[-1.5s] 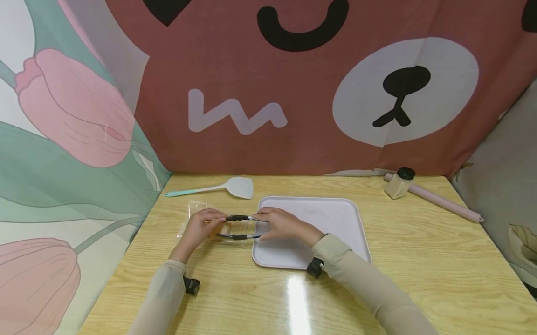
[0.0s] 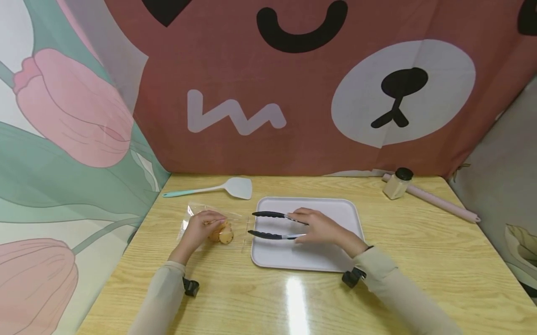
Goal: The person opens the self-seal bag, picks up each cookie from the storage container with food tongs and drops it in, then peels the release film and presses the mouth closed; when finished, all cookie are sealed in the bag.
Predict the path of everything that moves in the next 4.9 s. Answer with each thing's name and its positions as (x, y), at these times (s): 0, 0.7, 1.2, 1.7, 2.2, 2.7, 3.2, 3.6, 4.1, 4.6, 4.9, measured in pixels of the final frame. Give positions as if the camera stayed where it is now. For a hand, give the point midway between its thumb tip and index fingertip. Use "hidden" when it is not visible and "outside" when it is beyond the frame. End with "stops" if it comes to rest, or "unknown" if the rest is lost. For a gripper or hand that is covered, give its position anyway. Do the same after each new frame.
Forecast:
metal tongs with black tips: (289, 227) (337, 223) (358, 228) (378, 234) (408, 242) (404, 244) (396, 242) stops
right hand: (293, 229) (339, 223) (362, 229) (384, 236) (411, 241) (408, 240) (399, 238) (398, 240) (397, 241) (403, 236) (389, 225)

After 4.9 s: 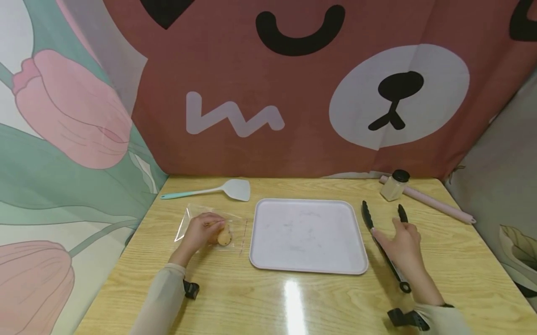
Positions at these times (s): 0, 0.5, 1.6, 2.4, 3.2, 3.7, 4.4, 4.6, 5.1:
clear self-seal bag of cookies: (213, 229) (215, 229) (217, 229) (220, 231) (226, 232) stops
left hand: (226, 223) (223, 219) (222, 216) (228, 213) (243, 208) stops
right hand: (387, 226) (345, 222) (248, 225) (243, 216) (244, 210) stops

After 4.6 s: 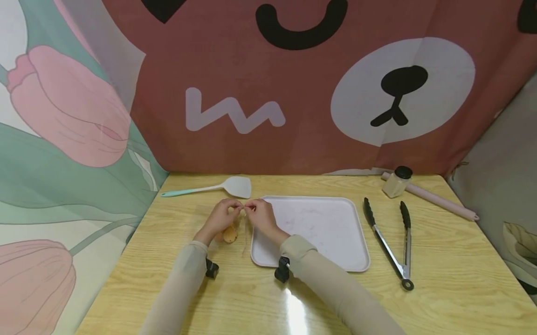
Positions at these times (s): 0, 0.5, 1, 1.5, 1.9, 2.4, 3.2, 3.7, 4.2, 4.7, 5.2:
right hand: (247, 207) (246, 208) (253, 208) (245, 209) (244, 208) (247, 209) (251, 211) (252, 213) (253, 218) (254, 227) (258, 244)

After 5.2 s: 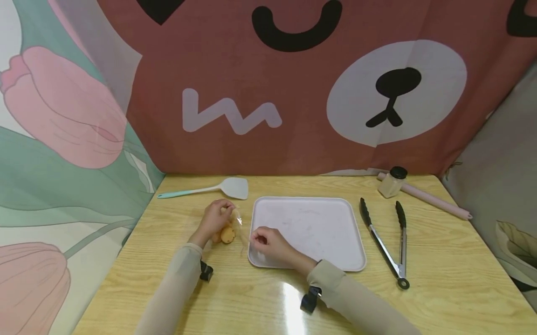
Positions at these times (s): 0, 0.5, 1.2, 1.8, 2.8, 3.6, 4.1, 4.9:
thin clear release film strip: (244, 238) (245, 249) (251, 269) (252, 280) hidden (348, 247) (396, 239) hidden
right hand: (255, 244) (261, 269) (270, 291) (272, 313) (288, 293) (378, 239) (421, 239) (396, 267)

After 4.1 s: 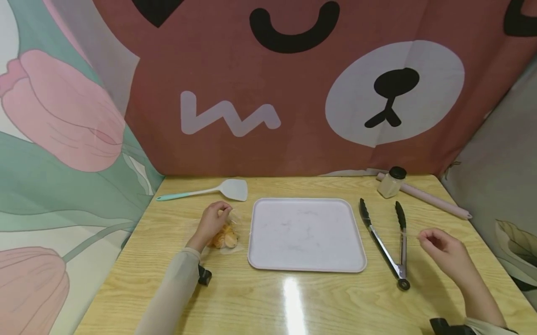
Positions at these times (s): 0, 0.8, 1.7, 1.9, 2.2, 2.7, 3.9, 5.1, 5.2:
clear self-seal bag of cookies: (225, 235) (225, 234) (225, 235) (224, 235) (222, 233) (217, 230) (236, 217) (255, 221) (256, 221)
left hand: (233, 209) (233, 210) (233, 210) (232, 210) (229, 207) (225, 202) (230, 187) (247, 187) (248, 187)
right hand: (421, 239) (396, 268) (382, 260) (362, 256) (334, 251) (309, 251) (300, 235) (285, 201) (285, 201)

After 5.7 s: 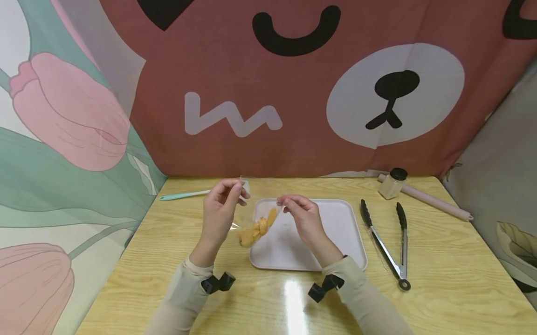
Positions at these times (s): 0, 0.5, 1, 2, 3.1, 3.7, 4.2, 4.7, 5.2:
clear self-seal bag of cookies: (255, 219) (272, 205) (291, 199) (295, 205) (291, 210) (290, 229) stops
left hand: (245, 185) (237, 185) (246, 185) (258, 187) (257, 190) (258, 209) (258, 214) (260, 214) (266, 215)
right hand: (287, 199) (300, 184) (310, 174) (317, 177) (325, 183) (324, 205) (327, 209) stops

